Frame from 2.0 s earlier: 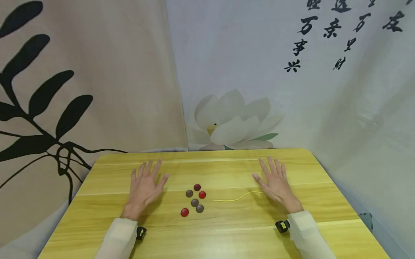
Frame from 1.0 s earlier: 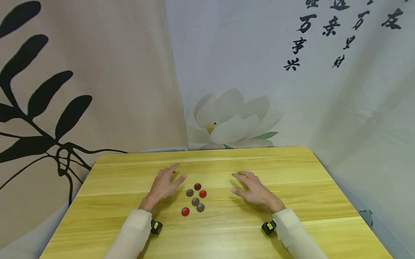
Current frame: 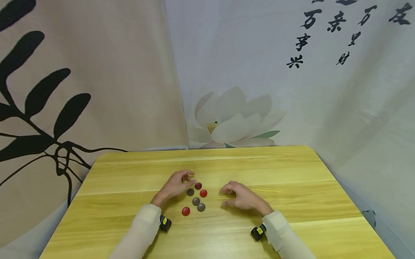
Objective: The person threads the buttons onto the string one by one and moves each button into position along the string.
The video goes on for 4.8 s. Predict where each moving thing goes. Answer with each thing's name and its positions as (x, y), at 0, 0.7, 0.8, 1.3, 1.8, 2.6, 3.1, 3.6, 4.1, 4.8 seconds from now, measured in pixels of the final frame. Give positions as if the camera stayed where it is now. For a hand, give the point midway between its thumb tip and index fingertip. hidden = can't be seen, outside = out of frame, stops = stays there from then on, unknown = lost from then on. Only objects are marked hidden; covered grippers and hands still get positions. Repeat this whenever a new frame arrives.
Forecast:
dark red button: (198, 186) (198, 186) (198, 186) (199, 186) (199, 186) (198, 185) (195, 181) (196, 178) (199, 177) (202, 177)
right hand: (217, 199) (218, 201) (218, 201) (218, 200) (219, 200) (220, 194) (220, 189) (220, 183) (218, 178) (214, 176)

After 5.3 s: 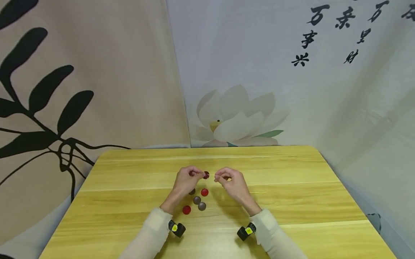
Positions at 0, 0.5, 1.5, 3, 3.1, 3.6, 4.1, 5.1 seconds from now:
yellow string: (252, 193) (252, 192) (250, 193) (245, 193) (245, 193) (242, 193) (242, 193) (245, 193)

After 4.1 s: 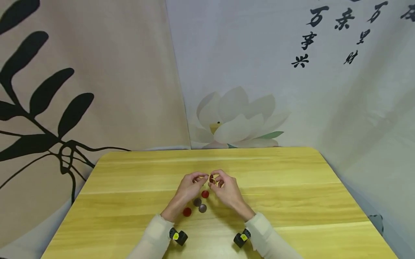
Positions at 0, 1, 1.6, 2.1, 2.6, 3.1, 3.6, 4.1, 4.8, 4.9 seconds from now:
dark red button: (211, 179) (213, 179) (214, 180) (214, 180) (214, 180) (215, 181) (217, 181) (221, 182) (226, 184) (226, 184)
yellow string: (243, 195) (246, 195) (247, 195) (247, 195) (247, 194) (249, 195) (212, 180) (215, 181) (220, 182) (221, 183)
left hand: (204, 177) (204, 178) (202, 178) (200, 178) (198, 178) (198, 178) (196, 178) stops
right hand: (206, 180) (208, 180) (208, 181) (208, 181) (209, 182) (210, 182) (212, 183) (216, 184) (221, 186) (222, 185)

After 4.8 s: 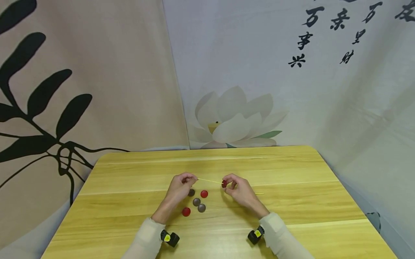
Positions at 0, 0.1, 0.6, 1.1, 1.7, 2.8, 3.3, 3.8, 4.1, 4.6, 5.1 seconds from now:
dark red button: (224, 184) (225, 184) (229, 185) (232, 186) (234, 188) (234, 189) (233, 189) hidden hidden hidden hidden
yellow string: (219, 182) (219, 183) (223, 184) (227, 184) (228, 188) (228, 189) (227, 188) (220, 188) (219, 184) (220, 183) (219, 187)
right hand: (220, 185) (220, 185) (224, 186) (228, 187) (230, 189) (229, 191) (228, 188) (212, 179) (206, 179) stops

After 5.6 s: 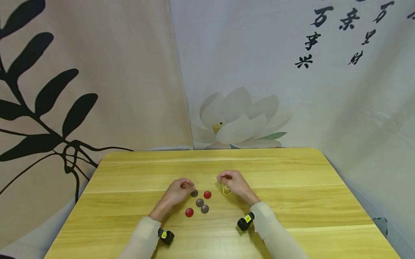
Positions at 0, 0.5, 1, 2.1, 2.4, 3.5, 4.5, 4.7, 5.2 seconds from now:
grey button: (195, 193) (195, 193) (195, 193) (195, 193) (195, 193) (194, 186) (195, 178) (196, 177) (201, 176)
yellow string: (226, 194) (227, 197) (227, 196) (227, 197) (227, 196) (227, 193) (227, 188) (227, 187) (256, 195)
left hand: (191, 187) (190, 190) (190, 191) (190, 193) (189, 193) (189, 185) (189, 179) (191, 178) (194, 176)

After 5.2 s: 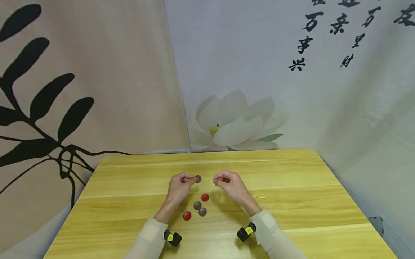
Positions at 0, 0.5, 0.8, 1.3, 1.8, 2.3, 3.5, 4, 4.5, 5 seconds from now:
grey button: (198, 179) (200, 180) (202, 180) (203, 180) (204, 180) (206, 181) stops
yellow string: (254, 197) (252, 197) (250, 196) (249, 196) stops
left hand: (192, 179) (195, 180) (197, 180) (197, 180) (199, 180) (200, 181) stops

